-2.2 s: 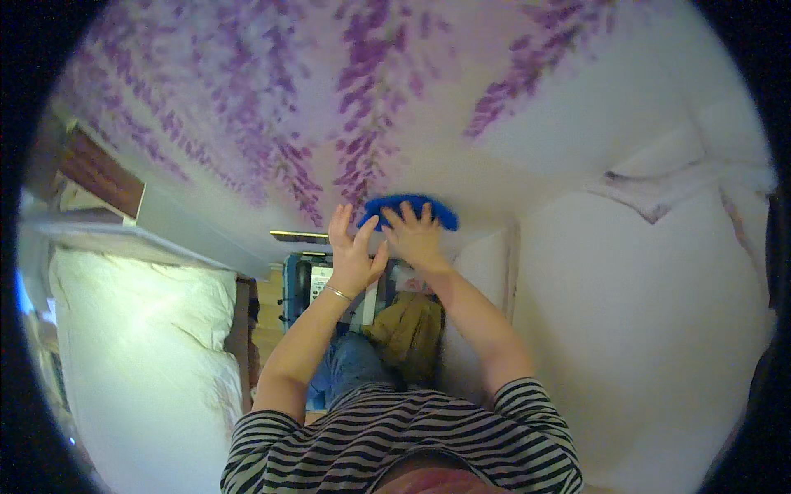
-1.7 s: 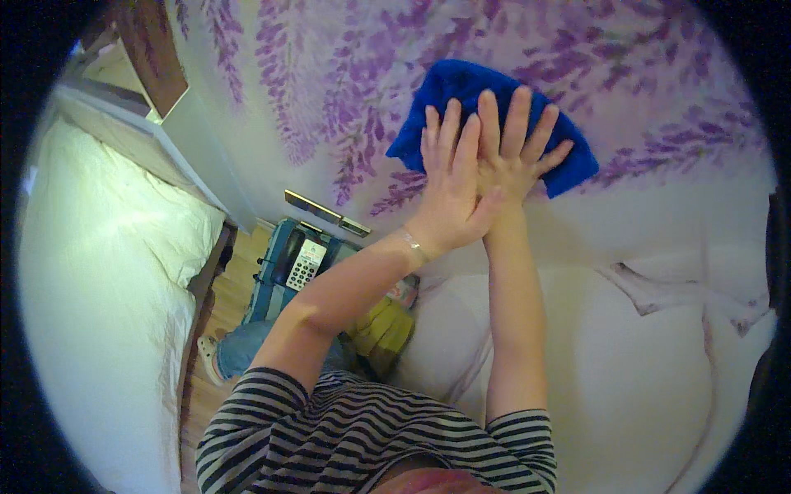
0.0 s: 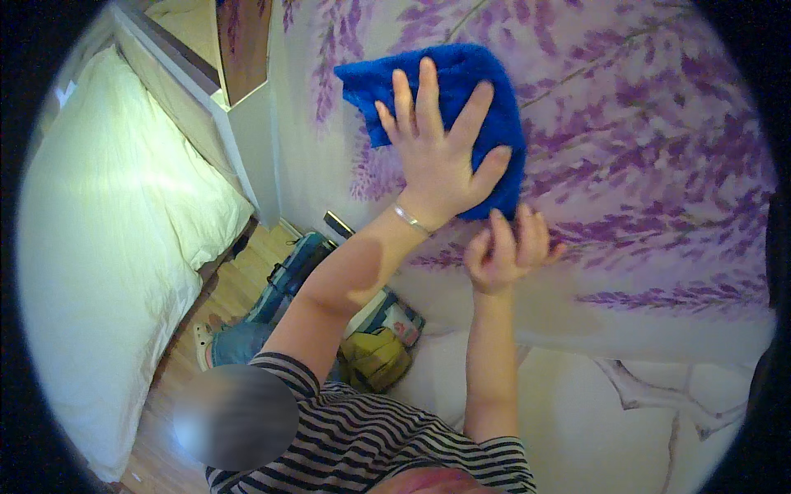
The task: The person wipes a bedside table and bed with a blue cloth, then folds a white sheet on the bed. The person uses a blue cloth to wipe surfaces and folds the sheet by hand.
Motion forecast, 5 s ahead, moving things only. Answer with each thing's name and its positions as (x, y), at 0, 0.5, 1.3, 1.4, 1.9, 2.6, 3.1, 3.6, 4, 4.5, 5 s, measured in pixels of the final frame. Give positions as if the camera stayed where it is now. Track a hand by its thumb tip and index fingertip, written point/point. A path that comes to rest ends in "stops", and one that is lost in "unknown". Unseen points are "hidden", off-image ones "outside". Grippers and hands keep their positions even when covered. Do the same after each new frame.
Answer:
blue cloth: (447, 117) (489, 71) (713, 126) (723, 154) (613, 241) (741, 255) (711, 316) (665, 327) (620, 283) (604, 211) (601, 148)
left hand: (493, 159)/(475, 102) (544, 107)/(540, 40) (719, 218)/(754, 199) (718, 243)/(755, 228) (578, 255)/(602, 233) (619, 298)/(647, 274) (603, 316)/(638, 296) (572, 308)/(610, 291) (560, 226)/(597, 194) (537, 132)/(566, 81) (531, 141)/(552, 90)
right hand: (477, 229)/(481, 211) (504, 241)/(511, 225) (595, 291)/(616, 280) (608, 310)/(638, 301) (571, 268)/(612, 239) (709, 229)/(754, 232) (694, 296)/(724, 316) (648, 303)/(679, 329) (583, 268)/(634, 269) (556, 198)/(608, 176) (547, 128)/(592, 91)

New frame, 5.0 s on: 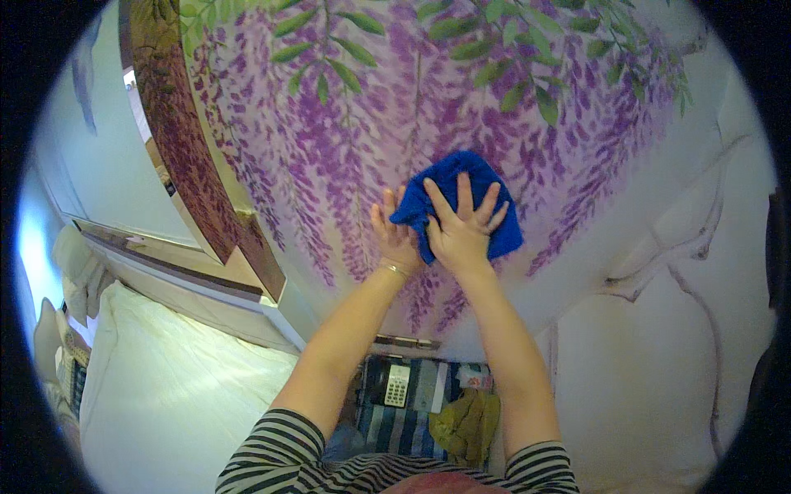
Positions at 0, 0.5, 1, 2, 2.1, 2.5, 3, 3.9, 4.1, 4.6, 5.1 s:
blue cloth: (457, 204) (382, 143) (291, 66) (346, 107) (358, 166) (375, 223) (399, 239) (337, 289) (343, 288) (415, 283) (374, 296)
left hand: (433, 224)/(420, 195) (378, 244)/(358, 215) (290, 202)/(254, 164) (311, 205)/(281, 170) (323, 225)/(297, 188) (351, 259)/(347, 218) (373, 270)/(373, 234) (327, 321)/(320, 292) (334, 319)/(325, 289) (382, 306)/(399, 289) (352, 310)/(368, 296)
right hand: (429, 218)/(430, 186) (347, 163)/(353, 120) (249, 98)/(256, 47) (302, 125)/(318, 79) (316, 178)/(331, 141) (345, 227)/(352, 203) (370, 238)/(390, 221) (323, 297)/(313, 281) (334, 295)/(325, 279) (393, 286)/(425, 283) (359, 304)/(383, 299)

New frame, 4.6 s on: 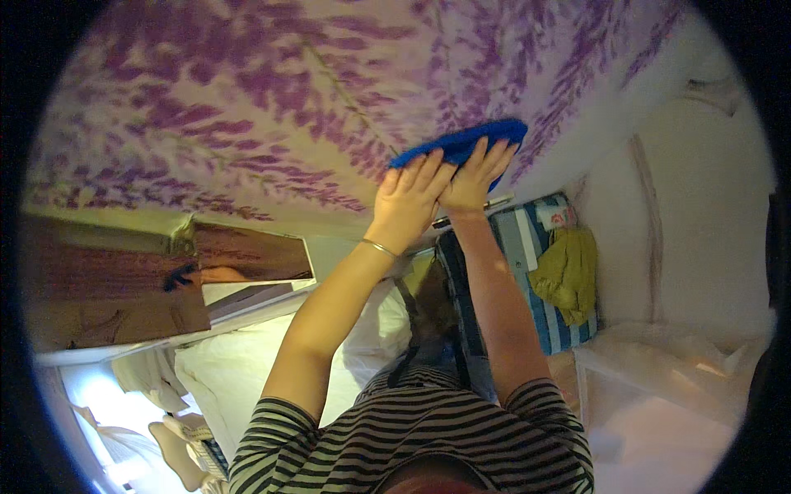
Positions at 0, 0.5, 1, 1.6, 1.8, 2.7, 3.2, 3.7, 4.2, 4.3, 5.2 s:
blue cloth: (461, 143) (416, 185) (519, 154) (474, 137) (435, 88) (328, 153) outside outside outside (529, 48) (441, 341)
left hand: (434, 195)/(447, 163) (400, 219)/(410, 191) (482, 197)/(500, 168) (425, 202)/(426, 156) (399, 191)/(347, 140) (334, 199)/(256, 190) outside (496, 54)/outside (566, 34)/outside (531, 95)/(550, 50) (432, 348)/(428, 339)
right hand: (434, 161)/(474, 138) (402, 203)/(427, 180) (506, 161)/(532, 153) (435, 136)/(499, 114) (367, 123)/(410, 61) (327, 190)/(284, 189) unknown

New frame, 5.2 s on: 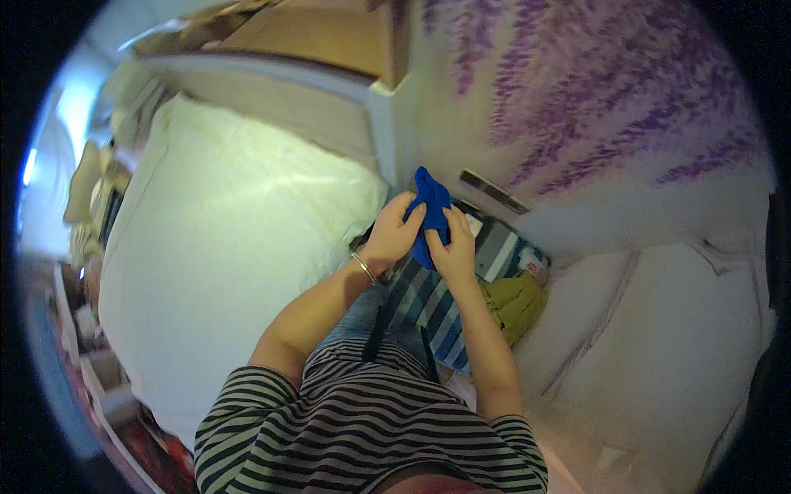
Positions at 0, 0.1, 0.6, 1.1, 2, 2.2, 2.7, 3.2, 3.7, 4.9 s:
blue cloth: (428, 215) (392, 254) (283, 357) (247, 451) (244, 493) (247, 491) outside (238, 484) (193, 454) (155, 461)
white quilted duvet: (222, 241) (222, 241) (222, 241) (222, 241) (222, 241) (222, 241) (222, 241) (177, 406) (144, 408) (134, 423)
left hand: (422, 209)/(420, 205) (383, 252)/(383, 247) (262, 359)/(267, 356) (244, 455)/(246, 449) (243, 493)/(243, 492) outside outside/(239, 493) (224, 473)/(229, 473) (173, 438)/(185, 439) (161, 468)/(163, 465)
right hand: (428, 230)/(442, 209) (390, 273)/(403, 242) (281, 345)/(278, 334) (247, 451)/(241, 442) (234, 488)/(231, 486) (226, 485)/(224, 482) (225, 470)/(218, 462) (224, 458)/(223, 451) (188, 460)/(183, 451) (164, 446)/(164, 441)

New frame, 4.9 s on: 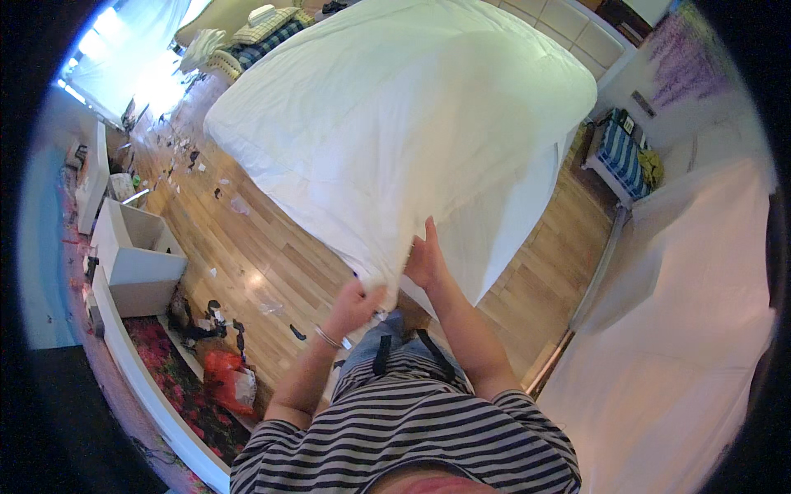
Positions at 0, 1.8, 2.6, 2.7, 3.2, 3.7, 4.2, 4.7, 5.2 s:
blue cloth: (355, 277) (280, 266) (285, 165) (274, 169) (269, 199) (250, 184) (229, 171) (201, 154) (246, 165)
white quilted duvet: (414, 130) (317, 114) (306, 80) (306, 79) (312, 84) (315, 100) (278, 78) (296, 56) (319, 61)
left hand: (378, 288)/(383, 283) (289, 234)/(288, 228) (283, 156)/(281, 160) (273, 154)/(273, 158) (261, 171)/(265, 180) (244, 163)/(248, 170) (224, 150)/(222, 155) (222, 144)/(220, 151) (242, 133)/(252, 136)
right hand: (418, 222)/(394, 230) (327, 202)/(341, 186) (288, 159)/(277, 132) (281, 155)/(272, 140) (273, 146)/(276, 147) (253, 169)/(258, 172) (241, 141)/(245, 154) (252, 132)/(261, 146) (262, 146)/(267, 159)

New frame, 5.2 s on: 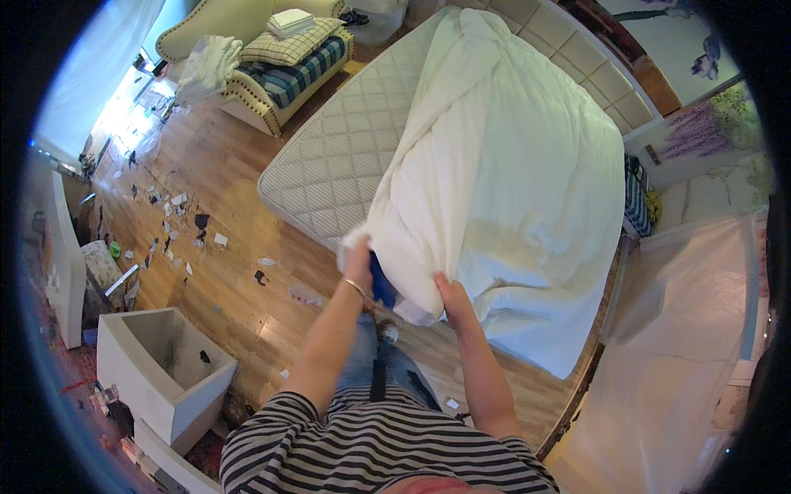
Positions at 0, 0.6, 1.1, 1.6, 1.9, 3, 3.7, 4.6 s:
blue cloth: (381, 282) (344, 259) (294, 235) (287, 202) (286, 196) (233, 214) (261, 162) (300, 127)
white quilted duvet: (501, 167) (482, 164) (465, 170) (449, 176) (447, 166) (409, 142) (405, 142) (406, 156)
left hand: (364, 234)/(371, 234) (392, 296)/(389, 286) (329, 219)/(317, 211) (322, 189)/(321, 179) (328, 181)/(324, 168) (268, 215)/(268, 214) (275, 145)/(274, 147) (325, 115)/(318, 120)
right hand: (437, 276)/(429, 284) (417, 243)/(419, 236) (437, 256)/(457, 244) (344, 228)/(352, 221) (338, 204)/(345, 197) (314, 153)/(329, 136) (312, 123)/(316, 124) (279, 156)/(298, 158)

